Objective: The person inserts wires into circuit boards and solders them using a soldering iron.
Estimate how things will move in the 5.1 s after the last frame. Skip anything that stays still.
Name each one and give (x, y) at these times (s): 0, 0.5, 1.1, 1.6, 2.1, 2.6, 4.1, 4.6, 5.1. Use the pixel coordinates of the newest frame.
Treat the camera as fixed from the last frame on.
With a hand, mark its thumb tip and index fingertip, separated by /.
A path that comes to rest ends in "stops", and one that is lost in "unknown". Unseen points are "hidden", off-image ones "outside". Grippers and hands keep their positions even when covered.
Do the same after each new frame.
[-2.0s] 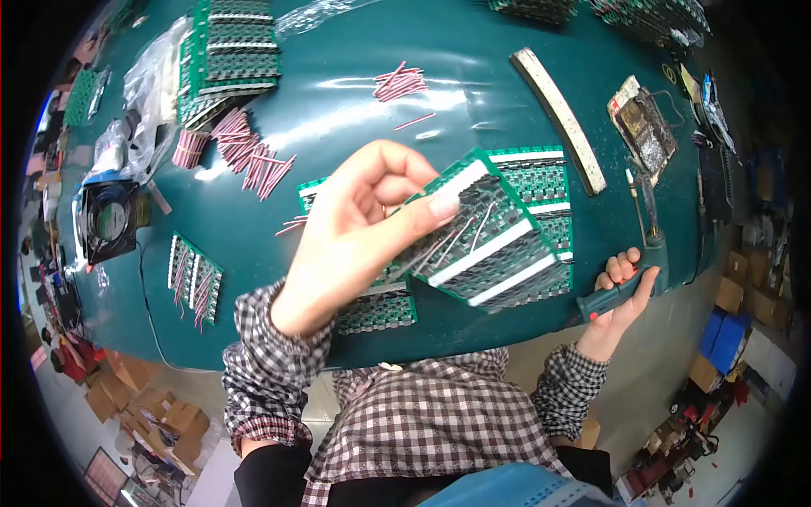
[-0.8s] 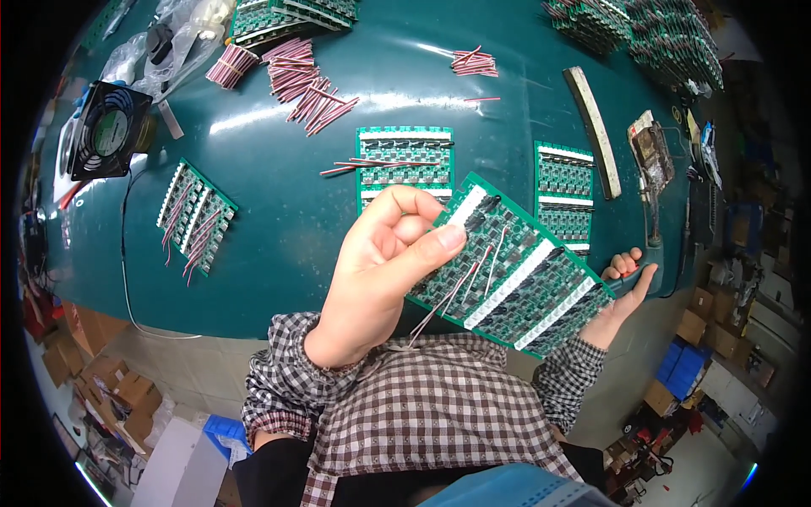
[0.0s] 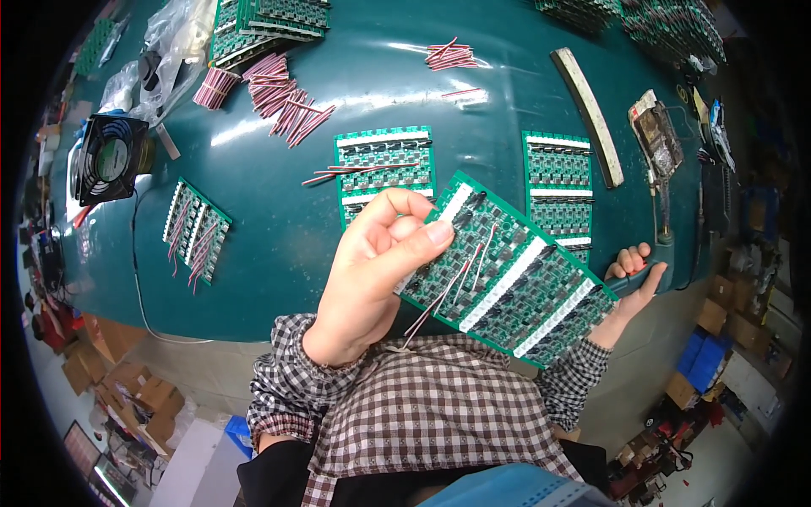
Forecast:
left hand: (441, 229)/(431, 213) (450, 230)/(442, 215) (464, 250)/(450, 224) (465, 250)/(451, 224) (460, 237)/(451, 218) (459, 227)/(452, 216) (472, 271)/(452, 236) (473, 263)/(453, 231) (467, 249)/(453, 222)

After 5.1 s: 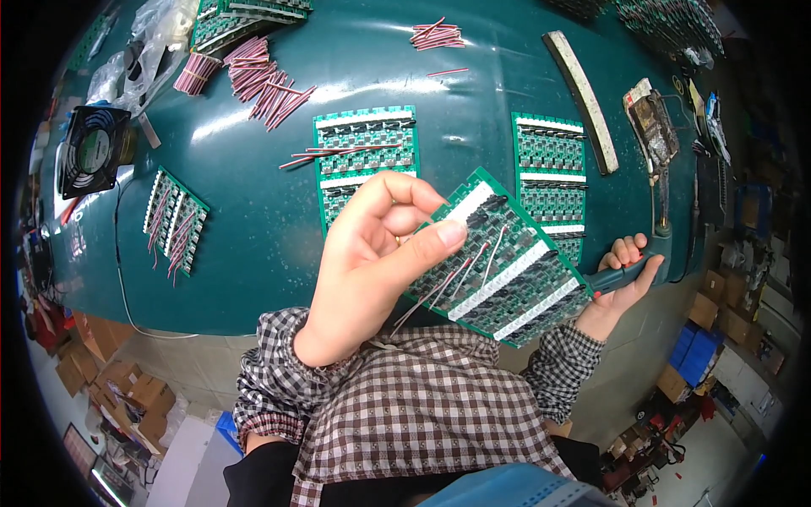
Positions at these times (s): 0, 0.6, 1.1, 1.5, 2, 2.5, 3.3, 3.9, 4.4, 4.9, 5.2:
green circuit board panel with wires: (495, 264) (456, 201) (451, 199) (466, 187) (450, 205) (475, 201) stops
teal soldering gun: (658, 250) (653, 252) (651, 252) (657, 246) (657, 262) (685, 259) (625, 285) (648, 255) (640, 242) (638, 239) (641, 234)
left hand: (452, 232)/(437, 203) (482, 117)/(475, 109) (474, 112)/(463, 106) (488, 123)/(482, 102) (473, 142)/(471, 124) (515, 166)/(522, 146) (554, 171)/(560, 173) (457, 160)/(462, 142) (471, 160)/(474, 155) (478, 163)/(482, 157) (478, 161)/(483, 155)
right hand: (662, 260)/(641, 241) (655, 262)/(635, 244) (654, 263)/(631, 246) (659, 254)/(634, 238) (659, 259)/(645, 245) (674, 246)/(673, 242) (623, 298)/(592, 275) (644, 266)/(620, 245) (628, 253)/(609, 239) (617, 257)/(607, 238) (620, 255)/(611, 231)

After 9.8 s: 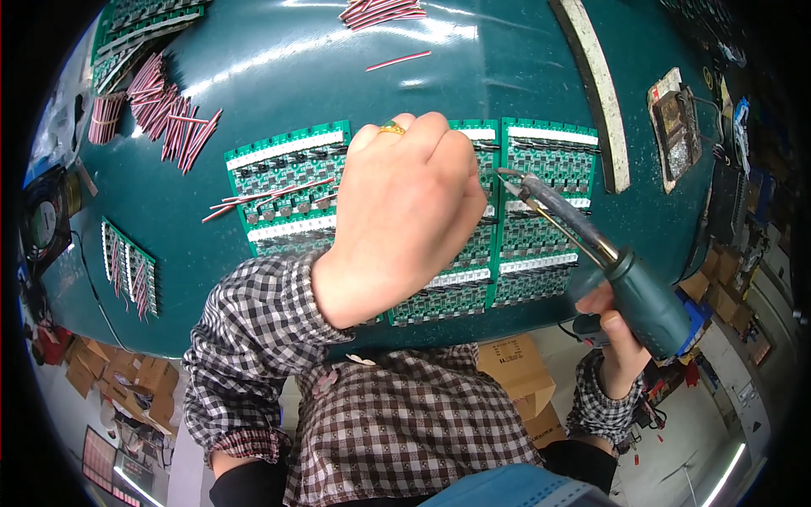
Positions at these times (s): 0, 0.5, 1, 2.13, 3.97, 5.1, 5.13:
teal soldering gun: (641, 295) (643, 291) (627, 297) (669, 313) (618, 311) (649, 290) (652, 289)
right hand: (603, 318)/(610, 268) (627, 310)/(614, 273) (601, 323)/(601, 274) (654, 322)/(648, 286) (578, 334)/(588, 291) (640, 301)/(623, 273) (645, 299)/(626, 274)

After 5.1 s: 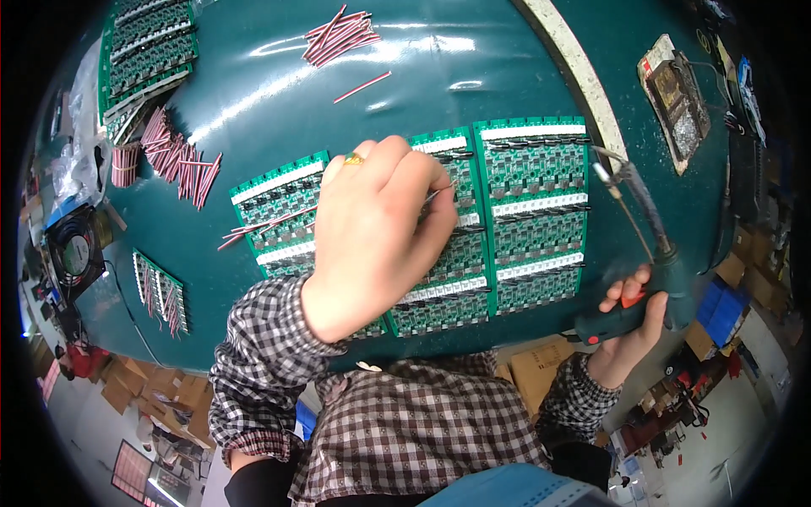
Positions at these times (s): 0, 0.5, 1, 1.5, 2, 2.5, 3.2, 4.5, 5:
green circuit board panel with wires: (432, 237) (423, 242) (408, 317) (417, 349) (420, 354) (423, 350) (421, 287) (427, 232) (427, 232)
teal soldering gun: (669, 284) (678, 275) (683, 271) (687, 259) (689, 260) (686, 262) (683, 265) (714, 284) (647, 293)
left hand: (430, 198)/(434, 187) (405, 147)/(387, 122) (320, 287)/(309, 272) (327, 311)/(320, 299) (331, 314)/(323, 302) (335, 315)/(327, 303) (362, 212)/(358, 197) (433, 179)/(422, 171) (420, 188)/(423, 184)
right hand: (662, 296)/(641, 270) (682, 288)/(658, 261) (686, 280)/(666, 259) (690, 271)/(671, 251) (690, 271)/(671, 251) unknown

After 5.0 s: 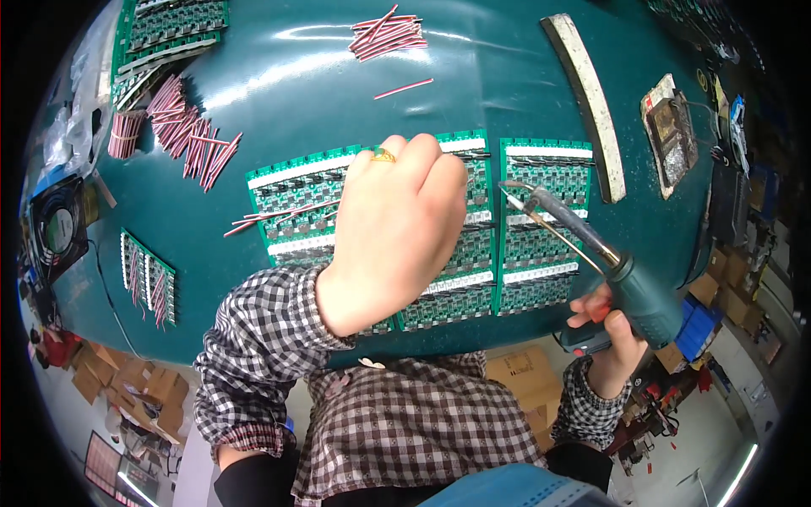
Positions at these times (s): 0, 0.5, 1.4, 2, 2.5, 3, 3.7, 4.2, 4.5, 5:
green circuit board panel with wires: (444, 234) (444, 234) (444, 234) (444, 234) (444, 234) (444, 234) (444, 234) (442, 234) (485, 286) (474, 366)
teal soldering gun: (637, 297) (630, 289) (626, 292) (625, 291) (625, 290) (630, 296) (675, 284) (675, 281) (676, 278) (679, 269)
left hand: (443, 189)/(450, 186) (445, 189)/(455, 185) (447, 190)/(455, 185) (451, 188)/(458, 184) (451, 188)/(459, 185) (453, 188)/(457, 184) (449, 189)/(454, 188) (436, 155)/(426, 122) (455, 246)/(420, 188) (414, 307)/(375, 250)
right hand: (619, 311)/(605, 287) (600, 312)/(598, 273) (596, 311)/(595, 272) (593, 310)/(591, 274) (586, 315)/(593, 271) (595, 320)/(601, 271) (677, 294)/(656, 274) (677, 290)/(662, 268) (676, 286)/(662, 268) (679, 276)/(665, 258)

